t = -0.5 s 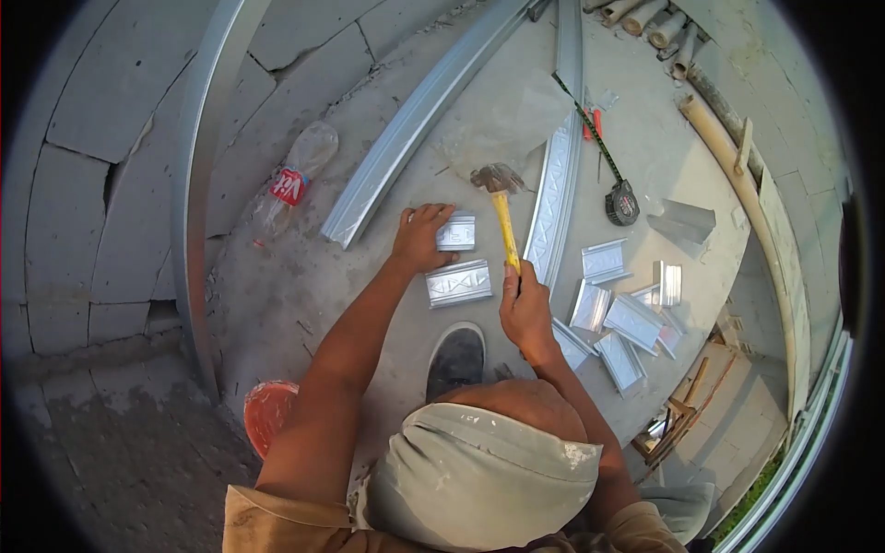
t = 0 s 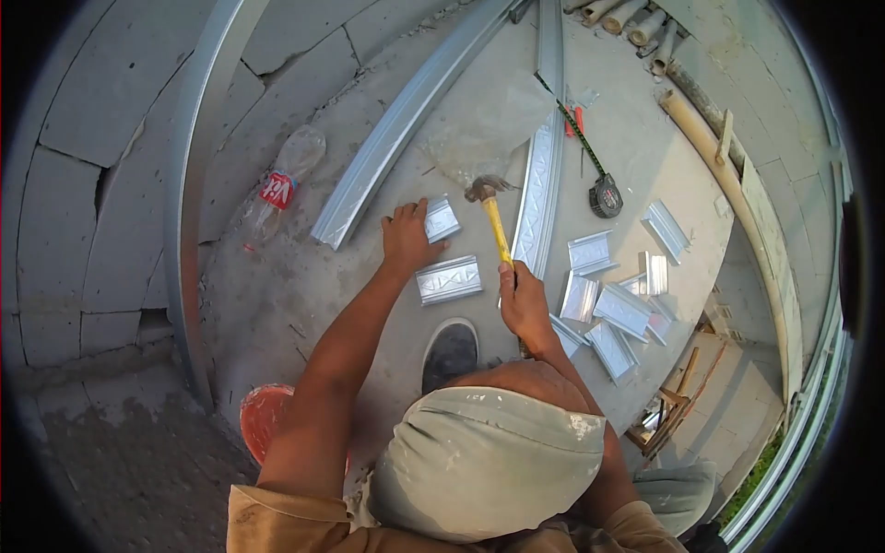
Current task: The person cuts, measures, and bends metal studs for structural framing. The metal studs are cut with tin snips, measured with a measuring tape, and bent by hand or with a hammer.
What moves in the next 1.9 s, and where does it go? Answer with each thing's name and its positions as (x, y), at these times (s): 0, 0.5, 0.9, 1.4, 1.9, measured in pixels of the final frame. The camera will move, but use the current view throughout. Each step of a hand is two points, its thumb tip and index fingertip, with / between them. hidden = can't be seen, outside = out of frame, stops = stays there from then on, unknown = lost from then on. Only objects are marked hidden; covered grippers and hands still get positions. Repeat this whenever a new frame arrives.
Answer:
yellow-handled claw hammer: (496, 227) (468, 230) (512, 230) (488, 242) (488, 246)
left hand: (445, 251)/(429, 201) (434, 242)/(408, 196) (437, 227)/(396, 215) (425, 249)/(438, 207) (424, 247)/(438, 207)
right hand: (506, 267)/(505, 275) (478, 268)/(485, 273) (518, 274)/(522, 287) (497, 273)/(504, 283) (493, 281)/(501, 288)

